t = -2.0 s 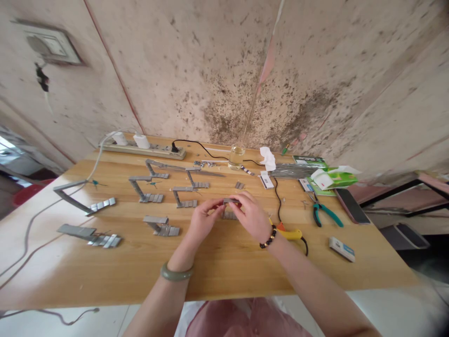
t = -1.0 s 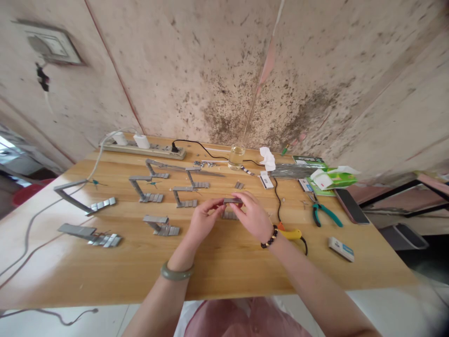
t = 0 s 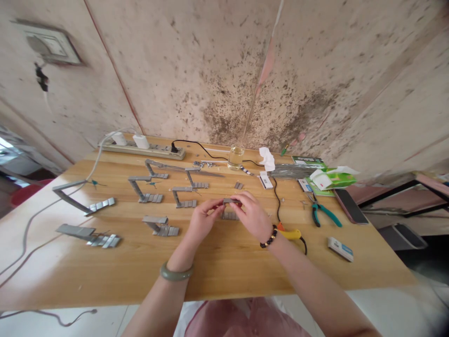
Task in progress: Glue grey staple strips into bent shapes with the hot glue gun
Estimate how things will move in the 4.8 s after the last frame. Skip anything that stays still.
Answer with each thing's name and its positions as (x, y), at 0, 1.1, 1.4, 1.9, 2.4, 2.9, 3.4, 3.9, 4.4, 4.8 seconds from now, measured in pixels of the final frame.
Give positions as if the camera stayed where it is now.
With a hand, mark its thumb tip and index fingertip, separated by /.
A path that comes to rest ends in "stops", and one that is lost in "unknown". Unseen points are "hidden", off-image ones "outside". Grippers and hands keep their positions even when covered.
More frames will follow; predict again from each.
left hand: (224, 207)/(225, 201) (224, 208)/(225, 202) (224, 208)/(225, 202) (224, 208)/(225, 202) (224, 208)/(224, 201) (225, 209)/(224, 199) (227, 210)/(224, 198) (225, 218)/(225, 210) (222, 217)/(220, 214) (224, 214)/(222, 203)
right hand: (232, 204)/(229, 200) (232, 204)/(229, 200) (232, 204)/(229, 200) (232, 204)/(229, 199) (232, 205)/(229, 199) (234, 206)/(231, 196) (247, 223)/(249, 204) (278, 271)/(269, 262) stops

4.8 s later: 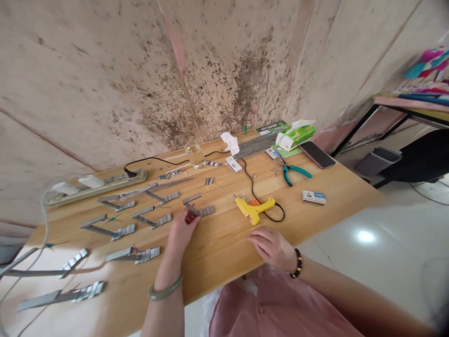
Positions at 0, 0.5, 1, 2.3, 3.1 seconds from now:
bent grey staple strip assembly: (196, 207) (195, 207) (195, 207) (193, 210) (191, 231)
left hand: (200, 216)/(196, 206) (198, 215)/(195, 206) (198, 213)/(195, 207) (198, 214)/(196, 211) (198, 237)/(197, 235)

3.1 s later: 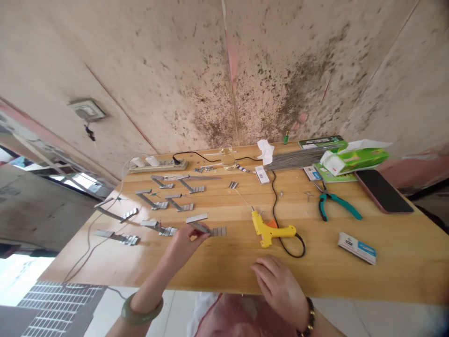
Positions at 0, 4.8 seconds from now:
bent grey staple strip assembly: (203, 227) (190, 170)
left hand: (207, 234)/(207, 232) (192, 179)/(193, 175)

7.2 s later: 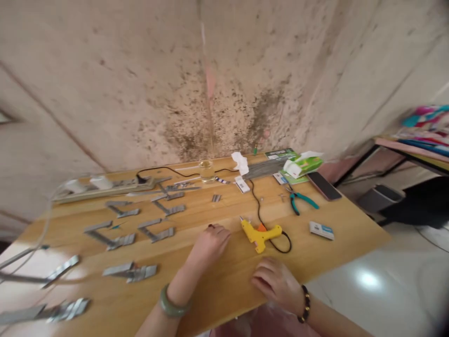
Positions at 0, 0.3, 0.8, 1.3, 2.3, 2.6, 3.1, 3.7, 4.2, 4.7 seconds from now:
yellow hot glue gun: (258, 236) (257, 236) (249, 220) (241, 212) (250, 215) (252, 215) (251, 213) stops
small cross-shaped staple piece: (283, 197) (283, 197) (283, 197) (283, 197) (283, 197) (283, 197) (283, 197) (283, 197) (280, 195) (228, 228)
left hand: (230, 237)/(231, 240) (224, 233)/(226, 235) (220, 231)/(224, 233) (219, 230)/(222, 232) (241, 253)/(245, 246) (236, 246)/(241, 245) (232, 240)/(237, 241) (231, 239)/(235, 240) (230, 238)/(235, 239) (224, 230)/(228, 224)
right hand: (256, 280)/(255, 283) (275, 246)/(268, 236) (264, 224)/(259, 218) (253, 218)/(248, 210) (263, 220)/(259, 214) (267, 218)/(263, 212) (266, 215)/(262, 209) (286, 198)/(283, 190) (279, 198)/(278, 187) (230, 226)/(228, 214)

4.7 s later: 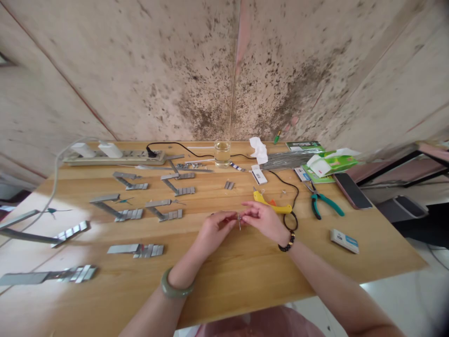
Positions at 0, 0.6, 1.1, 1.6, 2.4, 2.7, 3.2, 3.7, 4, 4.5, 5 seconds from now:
left hand: (235, 222)/(239, 216) (236, 220)/(237, 222) (238, 222)/(239, 226) (238, 222)/(241, 225) (237, 219)/(240, 225) (238, 221)/(240, 229) (238, 220)/(241, 228) (239, 221)/(239, 231) (236, 222)/(236, 224) (234, 222)/(236, 227) (233, 224)/(235, 230)
right hand: (243, 219)/(241, 205) (242, 219)/(240, 223) (241, 220)/(244, 230) (243, 218)/(243, 229) (243, 218)/(243, 229) (242, 218)/(243, 230) (243, 217)/(243, 228) (242, 219)/(243, 227) (242, 218)/(243, 226) (240, 224)/(239, 226) (240, 225)/(239, 230)

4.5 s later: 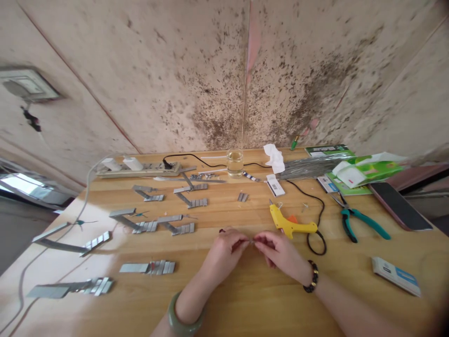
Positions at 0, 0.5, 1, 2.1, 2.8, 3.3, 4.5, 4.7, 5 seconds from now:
yellow hot glue gun: (288, 225) (288, 225) (288, 225) (277, 222) (266, 224) (265, 222) (269, 222) (269, 221) (271, 219)
small cross-shaped staple piece: (252, 242) (251, 245) (251, 245) (244, 236) (242, 235) (240, 232) (237, 225) (235, 221) (249, 235)
left hand: (248, 241)/(251, 247) (248, 243)/(249, 250) (248, 243)/(249, 248) (240, 234)/(242, 237) (237, 232)/(238, 235) (234, 230)/(235, 232) (230, 228)/(232, 230) (231, 226)/(234, 227) (243, 239)/(245, 243)
right hand: (255, 243)/(254, 246) (255, 244)/(255, 250) (256, 243)/(253, 246) (290, 229)/(282, 214) (266, 232)/(265, 225) (267, 232)/(263, 228) (270, 233)/(269, 229) (271, 231)/(270, 229) (272, 229)/(271, 228)

